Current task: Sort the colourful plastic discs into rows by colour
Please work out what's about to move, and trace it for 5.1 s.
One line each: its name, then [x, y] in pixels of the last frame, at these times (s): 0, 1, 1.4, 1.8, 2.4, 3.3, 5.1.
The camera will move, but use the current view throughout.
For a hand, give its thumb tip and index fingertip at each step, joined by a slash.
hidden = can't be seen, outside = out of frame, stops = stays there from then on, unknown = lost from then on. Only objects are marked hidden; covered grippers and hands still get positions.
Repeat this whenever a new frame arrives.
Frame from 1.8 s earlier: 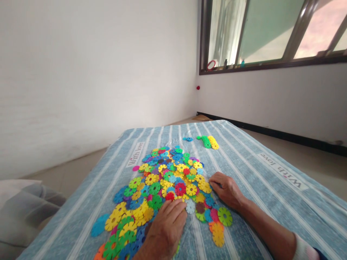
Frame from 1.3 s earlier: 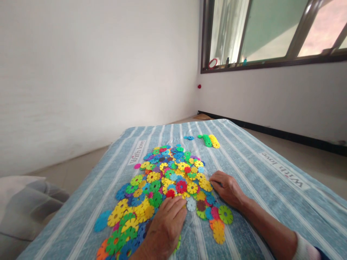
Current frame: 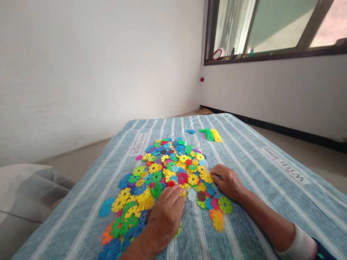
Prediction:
yellow plastic disc: [206, 176] [206, 176] [206, 176] [208, 177] [204, 170] [207, 168] [212, 152]
right hand: [212, 174]/[210, 179] [210, 177]/[208, 170] [206, 185]/[204, 174] [207, 183]/[206, 174] [200, 173]/[203, 166] [205, 171]/[206, 166] [214, 151]/[213, 154]

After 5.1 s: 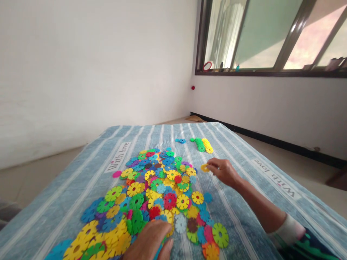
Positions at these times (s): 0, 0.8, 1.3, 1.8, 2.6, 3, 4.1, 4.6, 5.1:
yellow plastic disc: [205, 168] [211, 153] stops
right hand: [208, 166]/[207, 170] [214, 150]/[213, 148] [212, 176]/[210, 172] [202, 197]/[200, 197] stops

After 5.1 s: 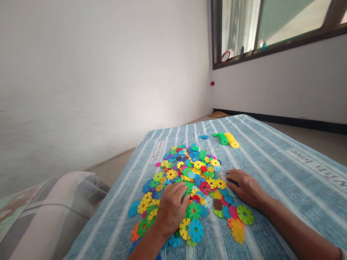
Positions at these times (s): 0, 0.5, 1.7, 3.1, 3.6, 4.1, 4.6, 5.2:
blue plastic disc: [224, 192] [224, 192] [224, 192] [224, 192] [224, 192] [224, 192] [224, 192] [232, 186]
left hand: [186, 194]/[190, 190] [191, 194]/[194, 193] [195, 178]/[199, 178] [191, 183]/[194, 181] [191, 183]/[195, 185] [190, 180]/[195, 182] [192, 177]/[196, 178] [204, 182]/[208, 185]
right hand: [227, 182]/[225, 183] [228, 182]/[226, 184] [228, 181]/[226, 183] [227, 182]/[225, 183] [227, 183]/[223, 183] [227, 183]/[224, 183] [229, 182]/[226, 182] [223, 186]/[220, 178]

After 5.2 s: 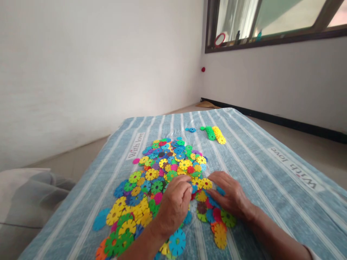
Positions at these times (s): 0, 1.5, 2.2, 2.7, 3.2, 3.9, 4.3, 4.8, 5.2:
blue plastic disc: [219, 191] [222, 191] [215, 198] [214, 196] [212, 194] [213, 193] [218, 191] [214, 190] [212, 183]
left hand: [189, 188]/[194, 190] [196, 195]/[202, 202] stops
right hand: [209, 191]/[207, 182] [222, 196]/[224, 193] [214, 203]/[220, 203] [212, 200]/[217, 199] [212, 199]/[215, 197] [212, 198]/[216, 198] [217, 195]/[221, 195] [215, 195]/[220, 196] [212, 185]/[216, 188]

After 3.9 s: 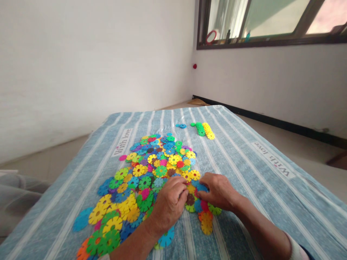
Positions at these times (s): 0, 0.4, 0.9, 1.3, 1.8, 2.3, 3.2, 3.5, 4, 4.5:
blue plastic disc: [201, 186] [206, 184] [202, 184] [200, 178] [197, 182] [197, 180] [203, 179] [198, 184] stops
right hand: [200, 191]/[204, 191] [205, 188]/[208, 188] [203, 188]/[207, 188] [200, 179]/[204, 182] [197, 184]/[201, 185] [196, 182]/[198, 182] [203, 182]/[204, 183] [197, 189]/[201, 189] [197, 188]/[200, 186] [197, 186]/[201, 186]

